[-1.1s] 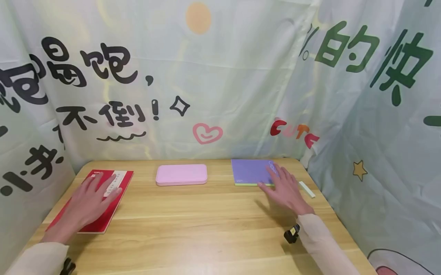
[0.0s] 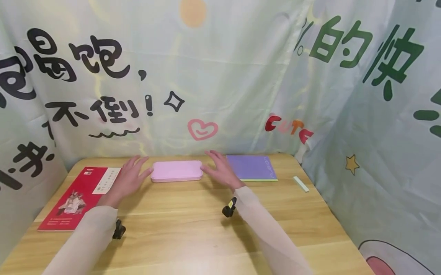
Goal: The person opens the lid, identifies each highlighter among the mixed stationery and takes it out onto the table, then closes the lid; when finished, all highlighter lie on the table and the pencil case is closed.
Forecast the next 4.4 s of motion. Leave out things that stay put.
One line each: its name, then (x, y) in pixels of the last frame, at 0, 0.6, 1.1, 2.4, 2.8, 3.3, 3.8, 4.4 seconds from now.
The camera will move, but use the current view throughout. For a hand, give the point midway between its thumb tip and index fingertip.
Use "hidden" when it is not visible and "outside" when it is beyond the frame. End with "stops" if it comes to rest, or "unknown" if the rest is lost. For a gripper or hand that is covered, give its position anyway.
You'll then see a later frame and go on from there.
pink pencil case: (177, 171) (177, 171) (177, 171) (183, 194) (185, 199) (187, 204) stops
left hand: (153, 163) (161, 167) (163, 170) (165, 198) (167, 205) (168, 210) (173, 208) (173, 210)
right hand: (206, 159) (196, 165) (196, 170) (206, 195) (210, 202) (212, 208) (207, 205) (206, 207)

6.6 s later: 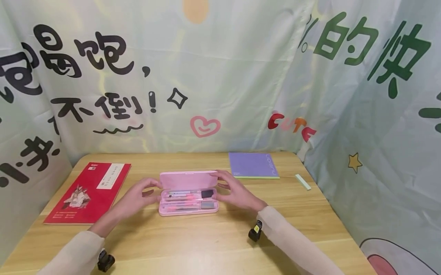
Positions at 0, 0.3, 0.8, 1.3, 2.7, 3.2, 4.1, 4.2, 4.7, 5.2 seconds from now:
orange highlighter: (185, 192) (185, 192) (185, 192) (185, 192) (229, 183) (238, 187) stops
left hand: (164, 193) (172, 196) (173, 200) stops
right hand: (214, 187) (213, 183) (214, 182) (199, 200) (244, 184) (253, 187) (254, 188) (253, 188) (253, 188) (235, 185)

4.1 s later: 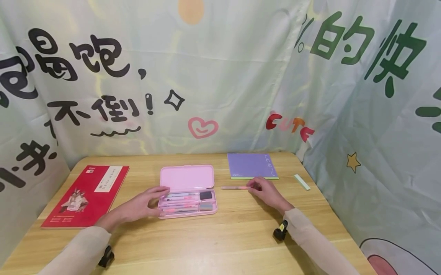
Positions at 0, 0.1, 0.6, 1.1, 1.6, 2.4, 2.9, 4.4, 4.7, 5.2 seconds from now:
right hand: (252, 189) (252, 189) (252, 189) (233, 186) (202, 200) (200, 199) stops

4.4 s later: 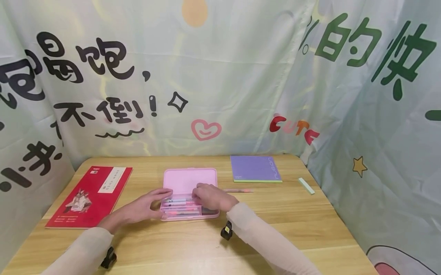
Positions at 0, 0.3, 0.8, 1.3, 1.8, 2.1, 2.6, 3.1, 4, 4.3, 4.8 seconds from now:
pale blue highlighter: (183, 200) (183, 200) (184, 201) (185, 198) (206, 186) (226, 187) (240, 197) stops
right hand: (198, 201) (198, 200) (200, 200) (201, 196) (222, 186) (243, 188) (256, 198) (257, 199) (256, 199) (254, 194) (232, 187)

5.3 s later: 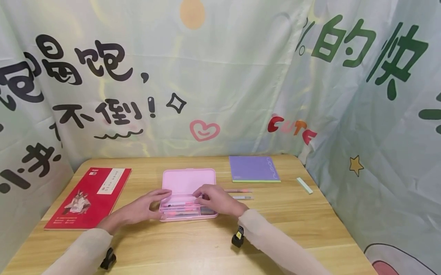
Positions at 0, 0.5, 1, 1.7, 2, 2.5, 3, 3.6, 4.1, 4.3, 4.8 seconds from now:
pink highlighter: (183, 204) (182, 204) (184, 200) (221, 191) (238, 199) (241, 206) stops
right hand: (197, 200) (193, 204) (196, 202) (235, 193) (248, 201) (253, 208) (252, 208) (252, 208) (242, 198) (230, 198) (200, 214)

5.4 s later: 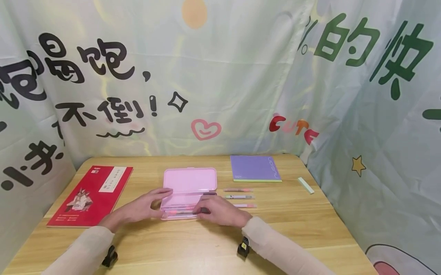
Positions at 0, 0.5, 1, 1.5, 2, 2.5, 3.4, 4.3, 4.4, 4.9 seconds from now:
purple highlighter: (183, 212) (182, 211) (182, 210) (182, 209) (192, 206) (235, 188) (274, 190) stops
right hand: (198, 217) (197, 215) (198, 214) (197, 214) (205, 205) (249, 189) (289, 190) stops

